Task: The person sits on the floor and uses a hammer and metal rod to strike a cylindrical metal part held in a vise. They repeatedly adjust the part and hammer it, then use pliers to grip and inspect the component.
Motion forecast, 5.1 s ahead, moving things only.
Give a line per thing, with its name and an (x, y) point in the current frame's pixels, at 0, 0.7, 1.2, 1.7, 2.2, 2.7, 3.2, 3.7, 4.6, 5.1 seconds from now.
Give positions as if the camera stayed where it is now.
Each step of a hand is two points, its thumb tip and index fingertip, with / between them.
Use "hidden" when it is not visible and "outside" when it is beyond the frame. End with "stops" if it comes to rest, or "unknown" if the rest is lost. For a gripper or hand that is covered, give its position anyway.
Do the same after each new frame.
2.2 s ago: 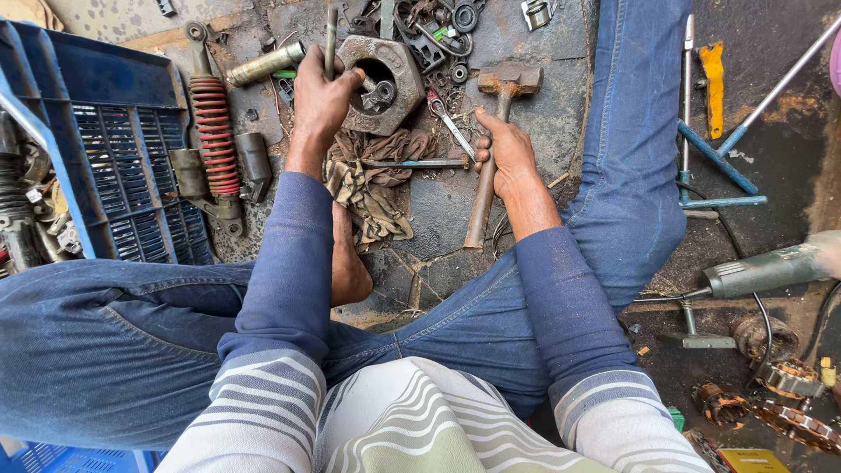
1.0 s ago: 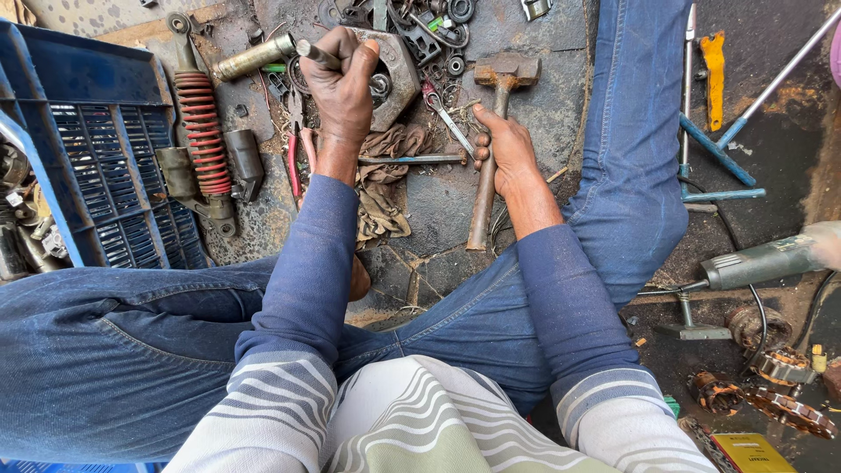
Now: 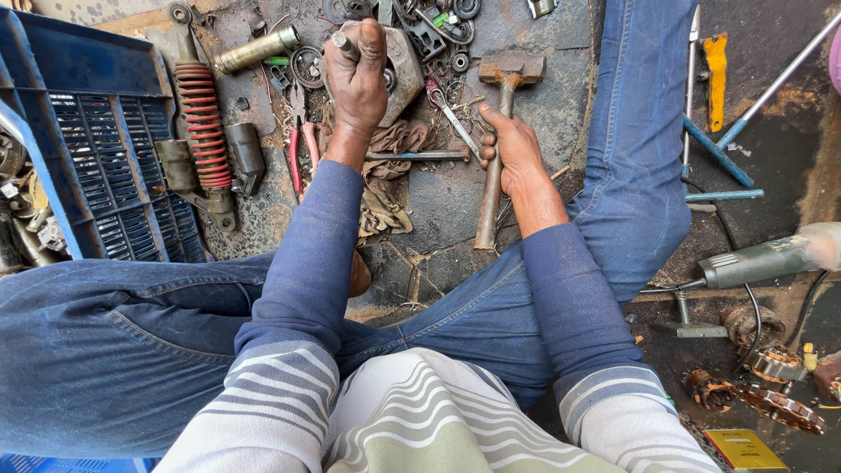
small sledge hammer with metal handle: (501, 131) (497, 79) (396, 133) (413, 123) (499, 144) (498, 152) (488, 147) (508, 159) (504, 155) (506, 152)
long steel bolt rod: (357, 55) (356, 53) (367, 75) (377, 71) (346, 54) (357, 59) (365, 56) (368, 101) (327, 29) (329, 51)
left hand: (370, 29)/(371, 70) (371, 30)/(374, 76) (391, 54)/(400, 47) (404, 57)/(407, 68) (386, 32)/(360, 73) (397, 37)/(368, 77) (401, 39)/(373, 77) (355, 56)/(357, 56) (362, 8)/(353, 47) (347, 16)/(353, 65)
right hand: (484, 107)/(491, 118) (484, 134)/(496, 54) (408, 182)/(376, 86) (420, 158)/(399, 73) (495, 171)/(504, 101) (492, 178)/(504, 113) (483, 176)/(493, 109) (493, 147)/(500, 119) (489, 143)/(500, 110) (490, 141)/(504, 107)

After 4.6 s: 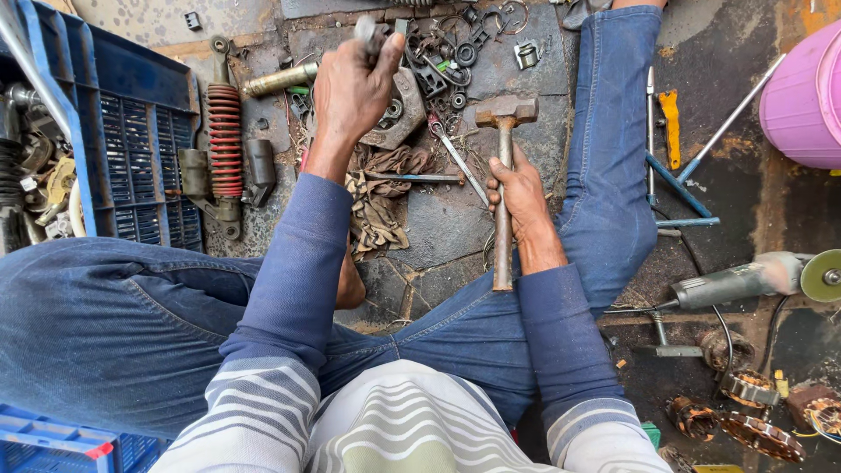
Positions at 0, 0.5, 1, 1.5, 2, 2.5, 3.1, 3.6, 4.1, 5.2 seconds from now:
small sledge hammer with metal handle: (505, 173) (507, 171) (507, 175) (506, 176) (506, 180) (503, 178) (476, 120) (387, 120) (379, 111) (493, 170)
long steel bolt rod: (368, 53) (366, 71) (365, 77) (363, 83) (363, 84) (360, 86) (369, 82) (386, 95) (380, 99) (345, 97)
left hand: (399, 38)/(386, 69) (385, 44)/(383, 85) (386, 51)/(383, 90) (370, 40)/(373, 86) (365, 48)/(376, 83) (360, 55)/(371, 76) (385, 51)/(384, 79) (408, 68)/(407, 80) (409, 78)/(412, 85) (337, 55)/(324, 75)
right hand: (492, 161)/(502, 136) (493, 159)/(506, 134) (495, 162)/(507, 136) (494, 164)/(508, 140) (493, 169)/(503, 146) (493, 169)/(505, 147) (474, 140)/(488, 70) (402, 136)/(378, 52) (411, 137)/(388, 54) (488, 157)/(498, 141)

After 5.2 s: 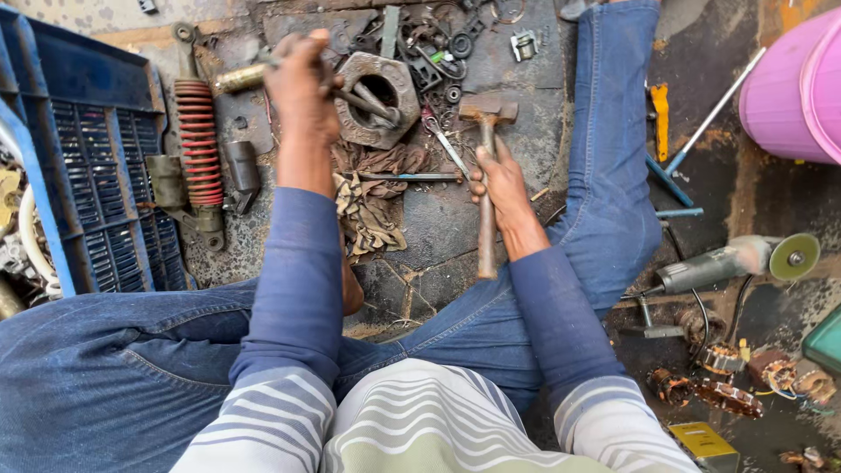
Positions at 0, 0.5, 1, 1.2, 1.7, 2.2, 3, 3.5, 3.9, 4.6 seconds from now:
small sledge hammer with metal handle: (488, 164) (471, 176) stops
long steel bolt rod: (328, 88) (346, 110) (364, 114) (366, 114) (369, 112) (356, 98) (382, 131) (404, 152) (377, 149) (408, 157)
small metal part with cylindrical bore: (388, 117) (427, 129) (445, 152) (451, 154) (453, 136) (434, 150) (439, 128) (429, 117) (396, 113) (446, 108)
left hand: (317, 41)/(304, 64) (289, 53)/(284, 76) (315, 43)/(302, 71) (314, 43)/(302, 74) (306, 52)/(306, 89) (316, 26)/(309, 67) (305, 108)/(313, 110) (392, 169)/(386, 176) (370, 173)/(378, 193) (400, 166)/(394, 180)
right hand: (481, 150)/(488, 132) (457, 162)/(481, 133) (435, 156)/(429, 153) (436, 160)/(439, 151) (455, 147)/(473, 128) (446, 160)/(449, 165) (463, 114)/(453, 127) (452, 86)/(447, 90) (469, 99)/(475, 89) (441, 119)/(462, 86)

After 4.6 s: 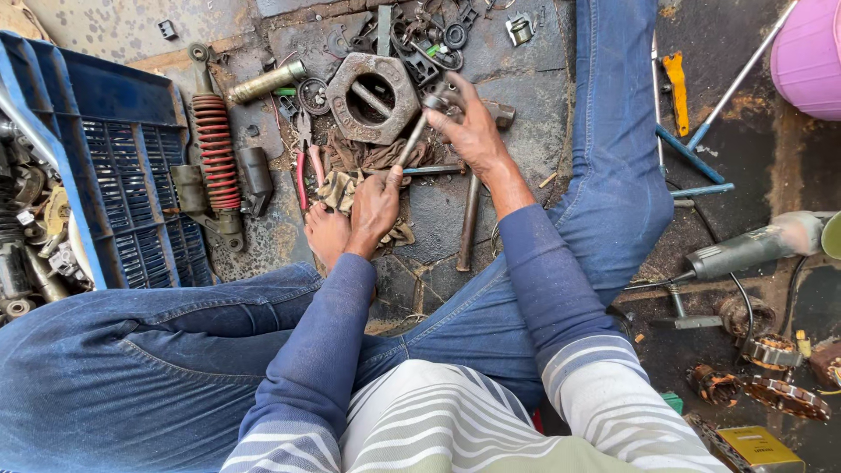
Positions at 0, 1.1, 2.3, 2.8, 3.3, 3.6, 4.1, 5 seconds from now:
long steel bolt rod: (405, 155) (361, 98) (357, 140) (334, 110) (317, 94) (327, 94) (333, 98) (379, 75)
small metal part with cylindrical bore: (436, 102) (403, 133) (399, 125) (402, 131) (389, 118) (390, 114) (387, 113) (368, 109)
left hand: (397, 164)/(394, 178) (398, 136)/(391, 112) (346, 168)/(345, 154) (331, 105)/(321, 104) (326, 81)/(310, 79) (338, 84)/(319, 83) (345, 86)/(324, 87) (304, 91)/(308, 91)
right hand: (431, 114)/(451, 79) (417, 137)/(404, 130) (404, 147)/(402, 101) (403, 146)/(409, 111) (393, 135)/(402, 107) (393, 129)/(403, 104) (390, 127)/(395, 100) (421, 57)/(414, 57)

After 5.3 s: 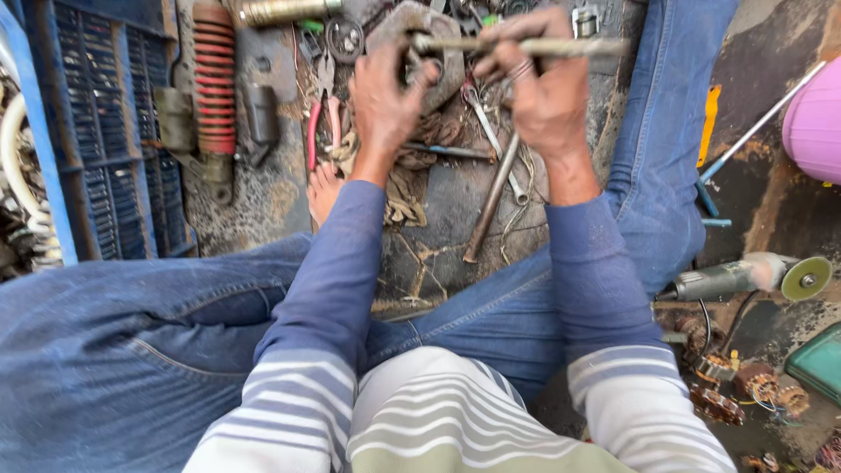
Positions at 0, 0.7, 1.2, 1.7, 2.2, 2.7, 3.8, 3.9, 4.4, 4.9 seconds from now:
small sledge hammer with metal handle: (510, 150) (510, 150) (510, 150) (510, 150) (510, 150) (510, 155) (533, 143) (543, 140) (576, 129) (560, 117)
long steel bolt rod: (515, 46) (477, 67) (467, 67) (460, 66) (485, 43) (446, 53) (453, 36) (452, 35) (471, 53) (463, 48)
left hand: (433, 71)/(404, 41) (441, 87)/(429, 57) (442, 86)/(429, 58) (445, 91)/(431, 62) (512, 70)/(508, 12) (492, 17)/(470, 52) (499, 9)/(467, 45) (494, 10)/(465, 45) (516, 30)/(496, 55) (509, 35)/(492, 39)
right hand: (501, 40)/(499, 37) (455, 69)/(458, 64) (441, 68)/(450, 62) (432, 68)/(445, 63) (460, 61)/(470, 66) (511, 119)/(541, 117) (526, 116)/(526, 120) (532, 111)/(532, 115) (599, 156)/(632, 68) (609, 162)/(650, 66)

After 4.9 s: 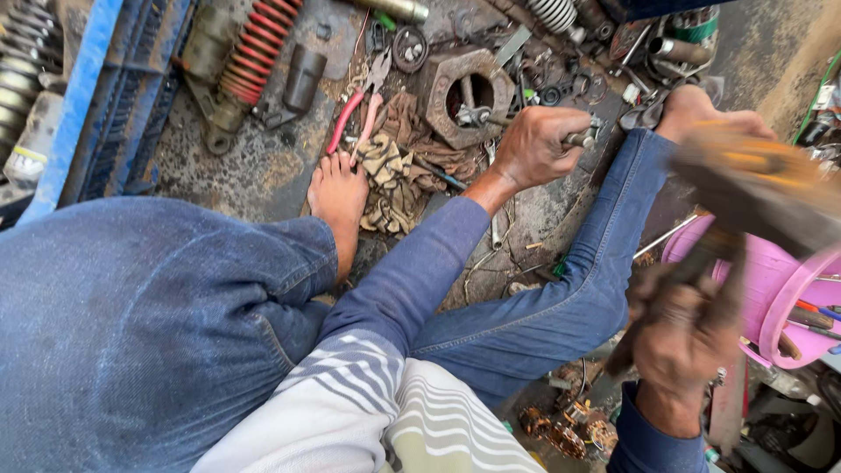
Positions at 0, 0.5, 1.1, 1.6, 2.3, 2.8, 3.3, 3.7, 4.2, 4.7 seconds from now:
small sledge hammer with metal handle: (710, 250) (758, 247) (759, 255) (702, 201) (739, 231) (690, 201) (649, 224) (635, 233) (619, 234) (610, 236)
long steel bolt rod: (536, 129) (536, 129) (541, 120) (538, 123) (534, 122) (527, 122) (536, 135) (524, 140) (534, 151) (537, 152)
left hand: (576, 139)/(566, 137) (569, 138)/(560, 139) (578, 117)/(577, 110) (568, 117)/(564, 121) (574, 120)/(570, 118) (563, 115)/(557, 123) (575, 129)/(569, 134) (561, 140)/(554, 140) (576, 156)/(564, 156) (579, 162)/(566, 158)
right hand: (689, 282)/(751, 237) (698, 289)/(761, 249) (689, 258)/(733, 212) (672, 237)/(716, 184) (717, 270)/(723, 249) (684, 227)/(727, 173) (654, 235)/(682, 195) (643, 242)/(670, 203) (626, 240)/(648, 205) (618, 243)/(637, 209)

